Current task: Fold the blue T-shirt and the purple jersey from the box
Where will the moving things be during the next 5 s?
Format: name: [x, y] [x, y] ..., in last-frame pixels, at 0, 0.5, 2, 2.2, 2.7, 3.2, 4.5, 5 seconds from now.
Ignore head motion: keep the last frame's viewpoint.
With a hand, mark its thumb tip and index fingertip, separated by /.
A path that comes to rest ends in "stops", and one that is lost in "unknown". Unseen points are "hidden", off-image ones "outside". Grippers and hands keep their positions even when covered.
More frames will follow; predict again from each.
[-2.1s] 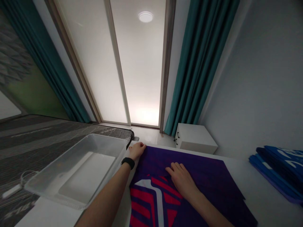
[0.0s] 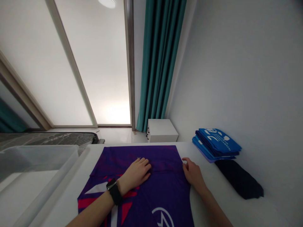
purple printed jersey: [142, 192] [142, 192] [143, 189] [143, 189] [144, 186] [144, 184] [138, 225] outside
left hand: [150, 173]/[150, 171] [142, 164]/[146, 155] [116, 156]/[115, 147] [115, 156]/[114, 148] [105, 147]/[108, 148] [104, 149]/[108, 147] [68, 200]/[73, 196] outside
right hand: [185, 164]/[182, 161] [184, 163]/[181, 159] [167, 154]/[169, 147] [168, 154]/[170, 147] [174, 147]/[173, 146] [175, 147]/[173, 146] [196, 186]/[193, 182] [200, 208]/[196, 207]

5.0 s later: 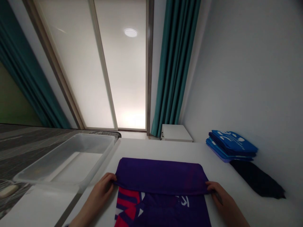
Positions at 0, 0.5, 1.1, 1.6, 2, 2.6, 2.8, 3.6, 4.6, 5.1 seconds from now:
purple printed jersey: [162, 192] [162, 193] [161, 190] [161, 190] [161, 190] [161, 190] [161, 190] [161, 190] [160, 169] [160, 170]
left hand: [116, 183]/[117, 184] [114, 181]/[115, 183] [149, 175]/[148, 162] [148, 170]/[148, 158] [143, 168]/[143, 157] [141, 157]/[142, 149] [141, 155]/[142, 147] [133, 151]/[131, 145] [141, 175]/[140, 177] [136, 185]/[139, 185]
right hand: [211, 192]/[208, 192] [215, 195]/[210, 196] [167, 173]/[168, 162] [167, 169]/[168, 159] [174, 168]/[174, 158] [172, 156]/[174, 149] [174, 155]/[175, 148] [182, 156]/[186, 150] [179, 177]/[177, 176] [183, 188]/[181, 189]

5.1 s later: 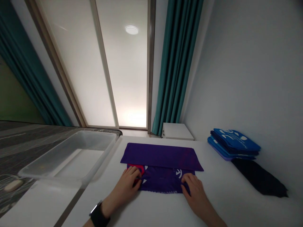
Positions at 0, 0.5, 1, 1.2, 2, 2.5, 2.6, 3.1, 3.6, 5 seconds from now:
purple printed jersey: [161, 167] [161, 174] [161, 174] [161, 174] [161, 174] [161, 174] [161, 174] [161, 174] [161, 174] [161, 168]
left hand: [138, 181]/[140, 181] [130, 209]/[138, 207] [147, 197]/[151, 175] [147, 202]/[151, 178] [153, 153]/[154, 144] [156, 155]/[155, 147] [156, 156]/[155, 147] [151, 154]/[151, 146] [140, 152]/[140, 144] [130, 143]/[129, 143]
right hand: [184, 185]/[182, 185] [201, 212]/[195, 211] [175, 202]/[172, 182] [175, 203]/[173, 182] [166, 153]/[167, 146] [160, 153]/[161, 147] [159, 154]/[161, 147] [165, 154]/[167, 147] [183, 155]/[187, 149] [190, 150]/[188, 150]

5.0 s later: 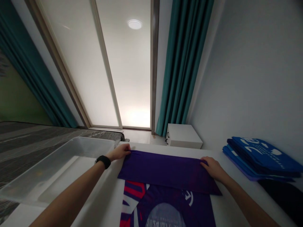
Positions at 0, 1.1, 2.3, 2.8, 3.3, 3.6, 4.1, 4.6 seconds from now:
purple printed jersey: [167, 188] outside outside outside outside outside outside [168, 217]
left hand: [130, 152]/[129, 152] [105, 185]/[108, 183] outside outside/[147, 211] [143, 226]/[153, 202] [142, 191]/[148, 177] [143, 191]/[146, 181] [134, 175]/[133, 174]
right hand: [201, 162]/[199, 161] [239, 214]/[233, 209] outside outside/[175, 208] [178, 218]/[175, 195] [189, 194]/[182, 180] [194, 197]/[190, 190] [198, 183]/[198, 184]

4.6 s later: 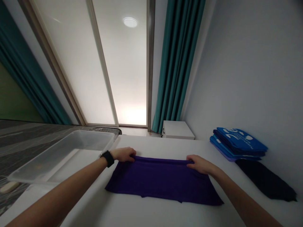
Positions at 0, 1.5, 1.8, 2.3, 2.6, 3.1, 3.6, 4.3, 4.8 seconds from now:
purple printed jersey: [162, 179] [161, 187] [162, 187] [161, 184] [160, 181] [160, 179] [160, 180] [160, 182] [161, 183]
left hand: [134, 160]/[132, 160] [121, 196]/[123, 199] [126, 185]/[129, 186] [141, 162]/[142, 162] [141, 164]/[143, 164] [143, 161]/[141, 167] [143, 162]/[142, 167] [140, 164]/[140, 167] [139, 164]/[140, 163]
right hand: [188, 165]/[188, 165] [209, 208]/[202, 207] [200, 198]/[196, 195] [179, 165]/[178, 165] [174, 163]/[175, 166] [177, 166]/[179, 170] [179, 166]/[180, 171] [180, 168]/[180, 172] [180, 167]/[180, 168]

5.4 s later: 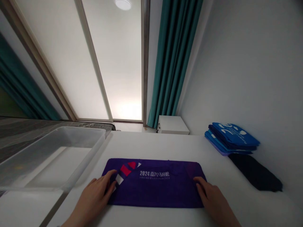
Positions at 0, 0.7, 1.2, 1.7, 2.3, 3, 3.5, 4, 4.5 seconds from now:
left hand: [115, 180]/[118, 173] [108, 195]/[113, 192] [147, 194]/[152, 175] [136, 179]/[138, 164] [126, 165]/[124, 169] [125, 164]/[126, 165] [154, 184]/[154, 166] [131, 180]/[132, 164] [130, 178]/[131, 163]
right hand: [197, 183]/[192, 181] [200, 193]/[193, 185] [157, 187]/[154, 170] [154, 185]/[155, 168] [179, 164]/[179, 165] [180, 165]/[176, 162] [154, 180]/[155, 165] [172, 178]/[175, 163] [182, 177]/[188, 165]

